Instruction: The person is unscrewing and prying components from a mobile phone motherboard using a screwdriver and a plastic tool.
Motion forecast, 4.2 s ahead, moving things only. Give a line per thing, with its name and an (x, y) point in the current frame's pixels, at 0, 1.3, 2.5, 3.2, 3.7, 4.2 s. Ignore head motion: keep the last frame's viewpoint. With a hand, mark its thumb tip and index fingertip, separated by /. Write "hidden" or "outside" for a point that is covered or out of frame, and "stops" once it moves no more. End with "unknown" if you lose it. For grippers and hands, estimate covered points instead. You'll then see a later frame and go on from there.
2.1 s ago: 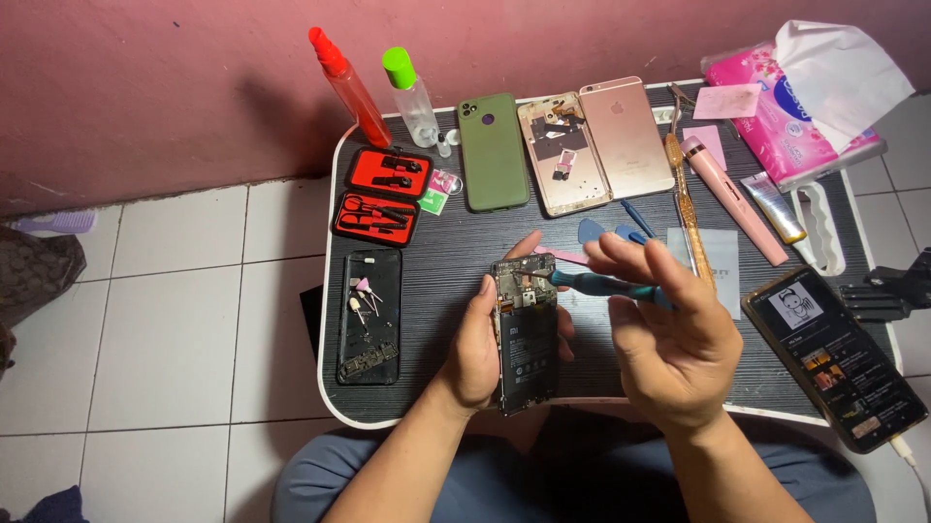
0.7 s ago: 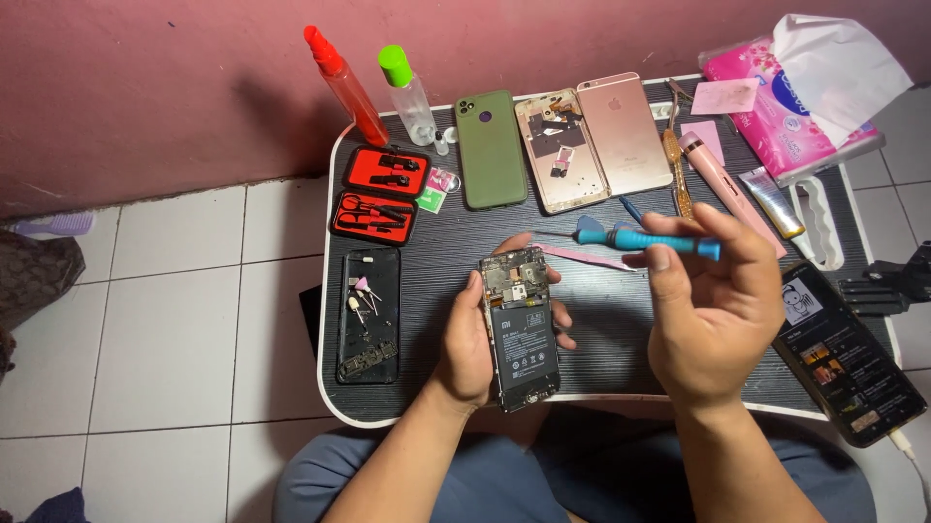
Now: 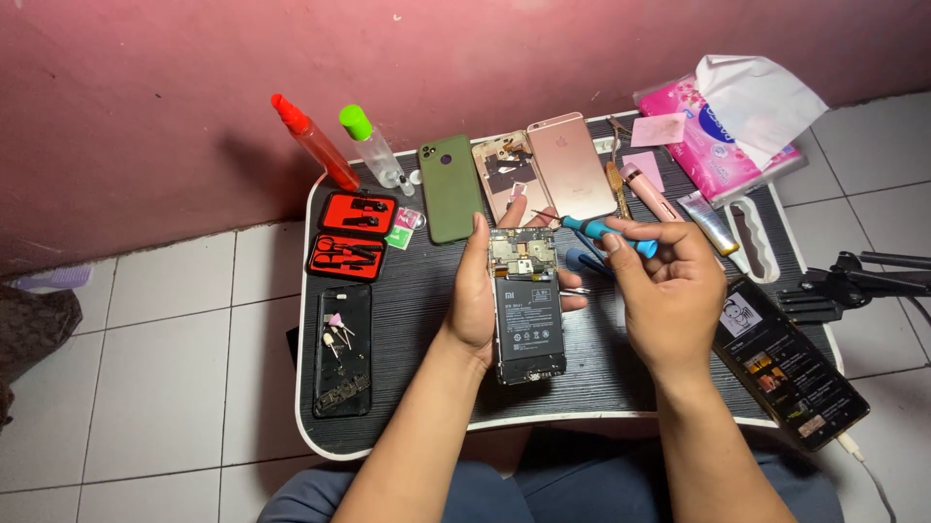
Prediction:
opened phone with exposed battery and motherboard: (527, 305) (468, 362) (480, 370) (486, 374) (506, 377) (507, 381)
blue-handled screwdriver: (602, 234) (588, 308) (525, 327) (526, 330) (534, 325) (536, 328)
left hand: (476, 218)/(525, 198) (423, 307)/(470, 263) (437, 309)/(491, 281) (451, 312)/(502, 280) (472, 311)/(525, 288) (477, 316)/(529, 292)
right hand: (613, 236)/(631, 233) (622, 292)/(631, 288) (527, 328)/(546, 326) (545, 343)/(537, 300) (539, 345)/(576, 322) (538, 341)/(584, 325)

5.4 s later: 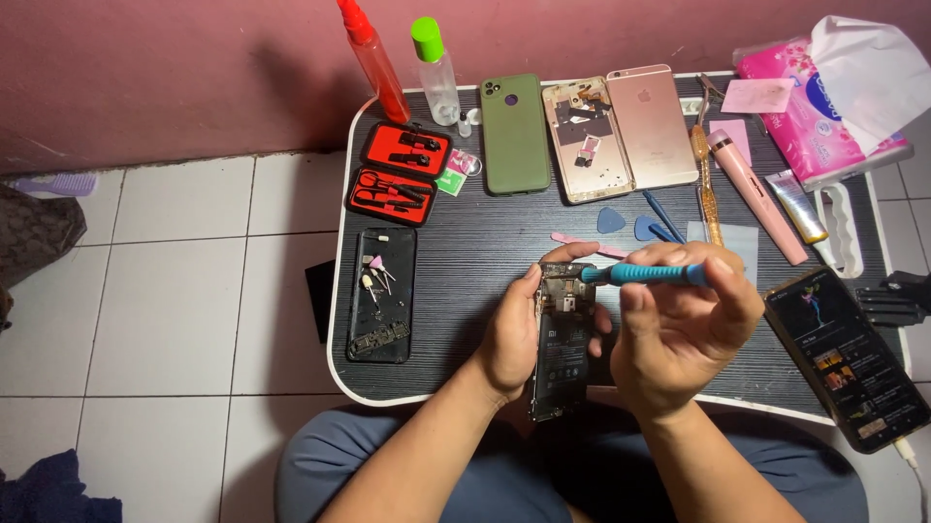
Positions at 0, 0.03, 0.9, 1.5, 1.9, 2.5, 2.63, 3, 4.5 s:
opened phone with exposed battery and motherboard: (561, 343) (561, 343) (562, 342) (562, 343) (562, 342) (569, 350) (573, 354) (585, 361) (573, 344)
blue-handled screwdriver: (637, 273) (635, 273) (636, 272) (641, 265) (649, 260) (582, 302) (572, 308) (560, 307) (645, 190)
left hand: (539, 267)/(596, 246) (539, 267)/(596, 246) (537, 267)/(594, 246) (535, 268)/(592, 246) (535, 266)/(591, 244) (536, 272)/(585, 242) (540, 274)/(587, 240) (549, 277)/(590, 241) (532, 266)/(574, 238)
right hand: (624, 295)/(713, 267) (633, 290)/(715, 259) (633, 291)/(711, 262) (657, 287)/(715, 240) (646, 276)/(727, 239) (567, 295)/(566, 277) (568, 300)/(566, 283) (572, 298)/(572, 287) (633, 200)/(651, 196)

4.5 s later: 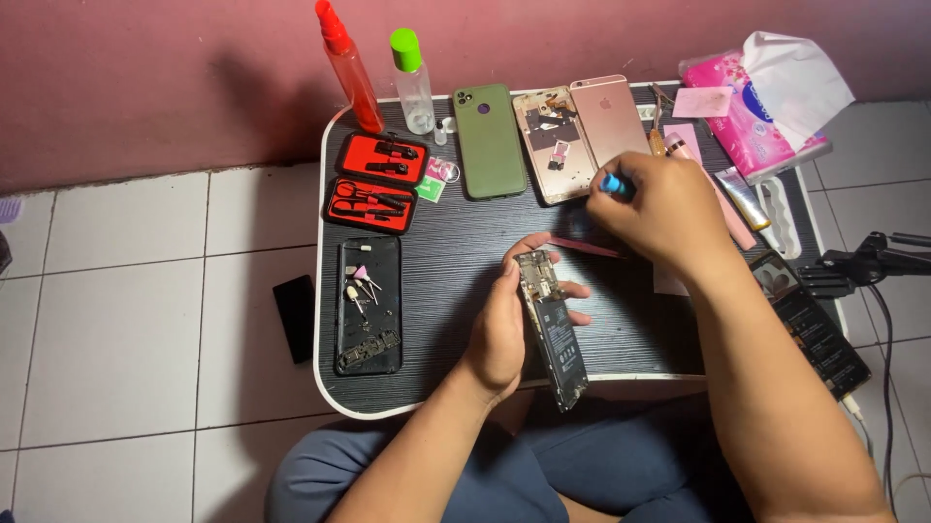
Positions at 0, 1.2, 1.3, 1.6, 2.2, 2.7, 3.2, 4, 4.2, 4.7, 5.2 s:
opened phone with exposed battery and motherboard: (551, 330) (492, 314) (490, 314) (493, 315) (491, 316) (496, 314) (497, 313) (496, 310) (500, 311) stops
blue-handled screwdriver: (612, 185) (587, 267) (618, 257) stops
pink tweezers: (594, 248) (594, 248) (592, 260) (588, 259) (612, 234) (640, 252) (614, 281) (586, 290) (590, 292) (597, 292) (603, 286)
left hand: (511, 260)/(543, 234) (417, 249)/(486, 226) (417, 249)/(485, 226) (421, 254)/(488, 231) (427, 259)/(487, 232) (493, 282)/(490, 233) (504, 268)/(494, 237) (502, 264)/(493, 235) (510, 266)/(502, 238) (513, 271)/(508, 242) (508, 269)/(501, 239)
right hand: (593, 197)/(608, 194) (562, 270)/(577, 266) (582, 263)/(582, 249) (609, 271)/(597, 258) (626, 249)/(619, 221) (591, 267)/(578, 249) (574, 280)/(544, 249) (539, 286)/(541, 279) (542, 286)/(545, 282) (549, 285)/(554, 284) (555, 283)/(557, 280)

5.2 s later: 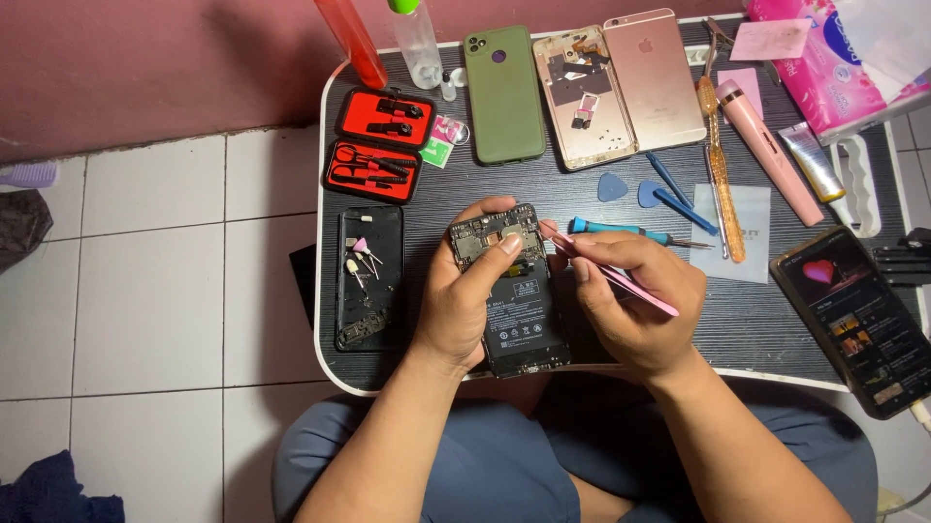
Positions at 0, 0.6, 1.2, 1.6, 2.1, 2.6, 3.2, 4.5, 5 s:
opened phone with exposed battery and motherboard: (511, 291) (512, 291) (503, 246) (601, 278) (515, 219) (472, 200) stops
pink tweezers: (614, 276) (610, 278) (638, 254) (719, 198) (627, 259) (542, 316) (539, 314) (529, 306) (528, 310)
left hand: (517, 239)/(513, 201) (509, 241)/(502, 203) (411, 246)/(430, 189) (451, 209)/(573, 222) (450, 193)/(535, 165) (419, 192)/(487, 157) (420, 195)/(481, 157) (420, 198)/(481, 156) (415, 195)/(487, 167)
right hand: (573, 257)/(577, 253) (571, 258)/(576, 251) (581, 243)/(608, 232) (661, 215)/(683, 202) (648, 227)/(603, 177) (524, 310)/(532, 308) (518, 317)/(532, 318) (519, 316)/(534, 317) (522, 304)/(528, 310)

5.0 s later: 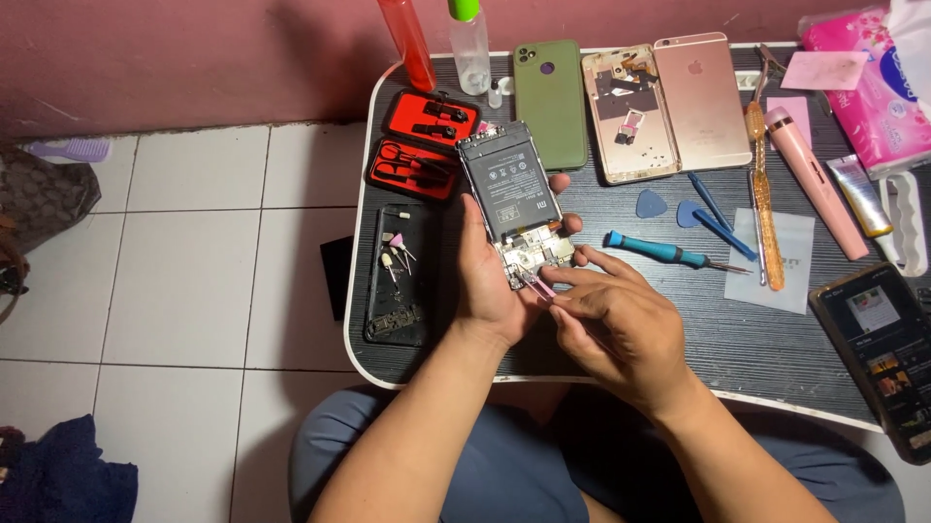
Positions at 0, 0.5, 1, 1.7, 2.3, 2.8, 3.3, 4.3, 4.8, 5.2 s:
pink tweezers: (561, 309) (562, 312) (560, 312) (558, 313) (558, 316) (558, 315) (586, 324) stops

